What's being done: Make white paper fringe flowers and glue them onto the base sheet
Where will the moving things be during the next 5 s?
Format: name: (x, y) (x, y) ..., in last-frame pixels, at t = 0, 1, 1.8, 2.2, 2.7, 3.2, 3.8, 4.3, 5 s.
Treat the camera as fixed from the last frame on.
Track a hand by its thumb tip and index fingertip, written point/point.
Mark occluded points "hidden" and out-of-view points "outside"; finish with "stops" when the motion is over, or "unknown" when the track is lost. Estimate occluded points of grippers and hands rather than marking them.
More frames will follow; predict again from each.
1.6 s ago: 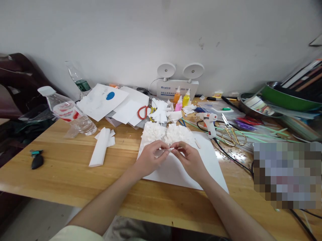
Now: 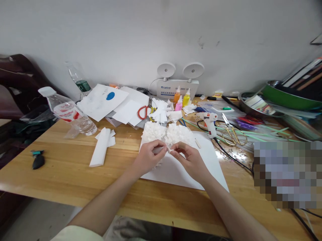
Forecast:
left hand: (166, 148)/(167, 151) (168, 152)/(172, 150) (170, 150)/(171, 145) (168, 149)/(168, 151) (167, 149)/(169, 151) (166, 149)/(171, 149) (167, 149)/(173, 149) (166, 151)/(172, 145) (168, 150)/(171, 149)
right hand: (172, 151)/(171, 152) (172, 150)/(171, 148) (173, 149)/(171, 149) (173, 149)/(172, 150) (170, 152)/(170, 153) (170, 152)/(171, 151) (172, 150)/(174, 149) (171, 150)/(171, 146) (172, 150)/(170, 145)

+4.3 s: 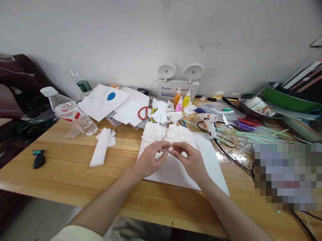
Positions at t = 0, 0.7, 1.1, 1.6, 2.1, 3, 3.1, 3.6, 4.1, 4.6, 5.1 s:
left hand: (166, 152)/(172, 146) (169, 150)/(171, 150) (168, 150)/(170, 149) (168, 149)/(169, 150) (168, 148)/(171, 150) (170, 151)/(174, 151) (170, 151)/(175, 150) (168, 152)/(171, 140) (167, 148)/(168, 147) (170, 151)/(173, 150) (172, 151)/(171, 153)

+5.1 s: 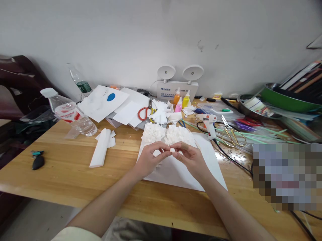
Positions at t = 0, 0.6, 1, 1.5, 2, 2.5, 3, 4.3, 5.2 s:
small rolled white paper fringe: (172, 150) (174, 149) (173, 151) (173, 151) (167, 148) (165, 143) (166, 143) (166, 144) (166, 146)
white hot glue gun: (209, 123) (209, 123) (209, 123) (209, 123) (207, 120) (225, 112) (214, 139) (205, 155) (207, 154)
left hand: (171, 152)/(171, 153) (172, 154)/(174, 150) (171, 152)/(172, 152) (172, 155)/(172, 151) (167, 145)/(165, 149) (162, 142)/(162, 146) (164, 142)/(162, 146) (164, 144)/(163, 150) (164, 145)/(163, 152)
right hand: (173, 153)/(170, 149) (177, 151)/(177, 150) (176, 153)/(175, 152) (175, 153)/(176, 152) (207, 128)/(208, 126) (214, 120)/(214, 123) (202, 144)/(199, 148) (194, 164)/(196, 170) (196, 162)/(199, 169)

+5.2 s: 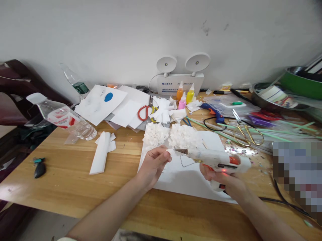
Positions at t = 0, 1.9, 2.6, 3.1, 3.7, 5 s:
small rolled white paper fringe: (170, 153) (170, 151) (170, 151) (170, 151) (164, 147) (147, 154)
white hot glue gun: (221, 164) (221, 166) (222, 165) (225, 142) (227, 123) (217, 120)
left hand: (168, 152)/(167, 160) (167, 151)/(166, 157) (166, 151)/(165, 158) (167, 152)/(166, 158) (162, 149)/(162, 152) (146, 155)/(146, 158)

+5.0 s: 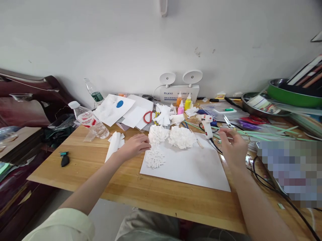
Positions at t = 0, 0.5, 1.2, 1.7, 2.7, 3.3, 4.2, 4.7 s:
left hand: (150, 148)/(150, 151) (156, 145)/(155, 149) (157, 146)/(156, 149) (156, 146)/(157, 148) (156, 147)/(155, 146) stops

